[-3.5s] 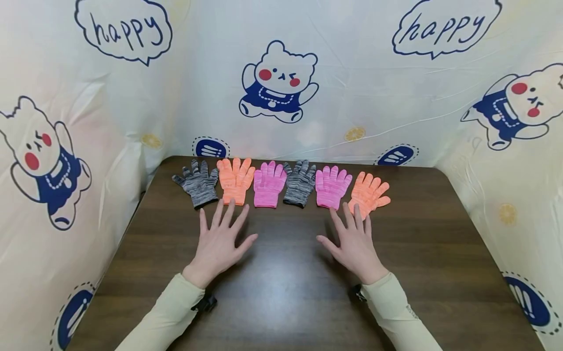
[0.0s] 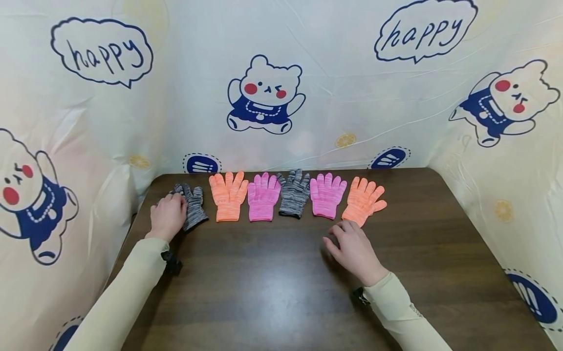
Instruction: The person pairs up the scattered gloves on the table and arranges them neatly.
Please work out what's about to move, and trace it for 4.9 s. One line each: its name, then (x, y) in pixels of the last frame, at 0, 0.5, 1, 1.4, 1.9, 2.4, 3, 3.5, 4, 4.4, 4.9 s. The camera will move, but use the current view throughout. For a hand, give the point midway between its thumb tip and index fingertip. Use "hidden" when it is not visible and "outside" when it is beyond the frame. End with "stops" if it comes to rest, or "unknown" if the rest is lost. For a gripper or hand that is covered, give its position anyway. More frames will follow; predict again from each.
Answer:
gray striped knit glove: (195, 206) (194, 210) (203, 215) (219, 223) (243, 239) (262, 259) (269, 269) stops
right hand: (320, 240) (323, 240) (325, 240) (327, 239) (328, 240) (328, 241) (326, 240) (325, 240) (324, 239) (323, 235) (307, 223)

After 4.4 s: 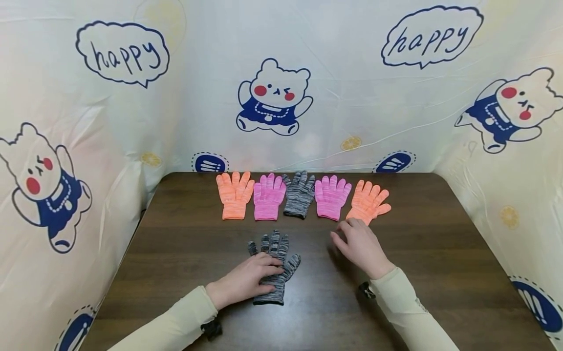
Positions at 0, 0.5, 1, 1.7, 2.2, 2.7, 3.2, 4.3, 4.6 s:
gray striped knit glove: (299, 196) (299, 196) (299, 196) (296, 197) (296, 197) (297, 197) (297, 198) (301, 204) (302, 209)
right hand: (327, 235) (312, 222) (300, 204) (293, 192) (290, 193) (291, 193) (291, 194) (295, 197) (296, 199)

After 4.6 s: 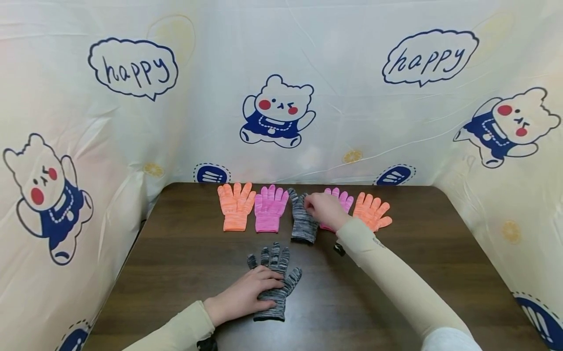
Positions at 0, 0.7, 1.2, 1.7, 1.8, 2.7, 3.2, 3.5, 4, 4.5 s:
gray striped knit glove: (304, 219) (313, 232) (320, 249) (324, 273) (325, 277) (325, 286) stops
left hand: (272, 296) (272, 296) (272, 296) (272, 295) (272, 295) (272, 296) (272, 296) (271, 296) (287, 295) (307, 306)
right hand: (298, 210) (306, 225) (315, 242) (318, 264) (318, 267) (318, 279) (318, 280) (321, 273) (328, 255) (324, 251)

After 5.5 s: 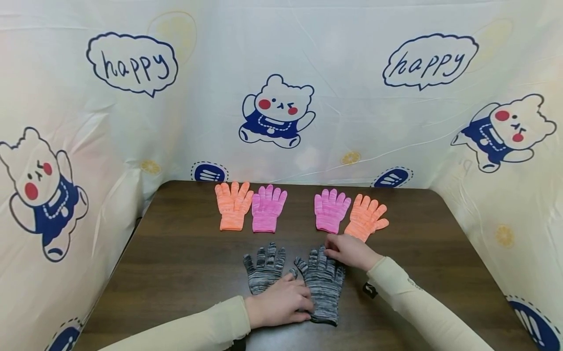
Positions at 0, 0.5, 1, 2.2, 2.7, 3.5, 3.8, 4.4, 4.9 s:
gray striped knit glove: (324, 286) (324, 286) (324, 286) (311, 272) (295, 272) (276, 281) (272, 282) stops
left hand: (304, 318) (304, 318) (305, 318) (292, 304) (276, 307) (254, 317) (249, 317) (247, 320) (252, 317)
right hand: (317, 253) (318, 253) (320, 252) (310, 236) (292, 236) (271, 243) (269, 245) (268, 246) (275, 249)

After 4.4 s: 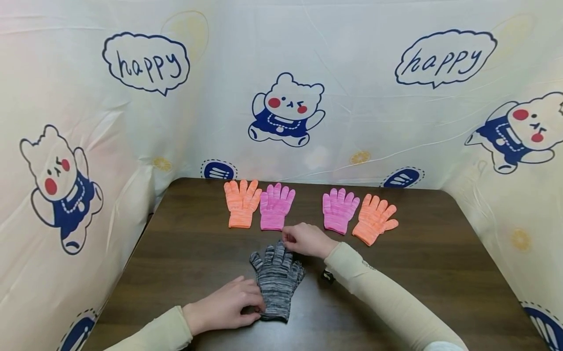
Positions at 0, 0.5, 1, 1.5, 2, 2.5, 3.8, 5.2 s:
gray striped knit glove: (277, 282) (279, 282) (279, 281) (279, 281) (279, 281) (281, 276) (288, 274) (289, 274)
left hand: (254, 317) (260, 314) (265, 317) (265, 317) (265, 316) (269, 312) (273, 304) (280, 304)
right hand: (276, 245) (283, 247) (290, 263) (291, 263) (290, 267) (293, 265) (299, 260) (289, 244)

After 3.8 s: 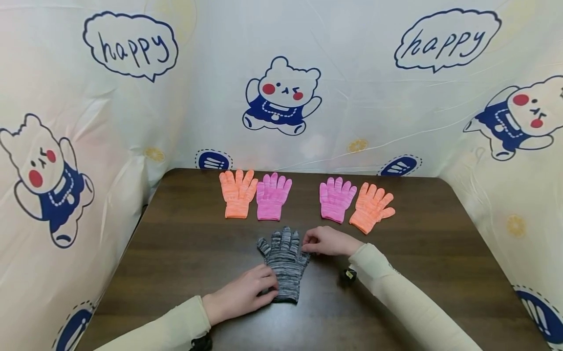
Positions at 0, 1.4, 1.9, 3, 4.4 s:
right hand: (296, 251) (285, 235) (286, 233) (279, 229) (253, 242)

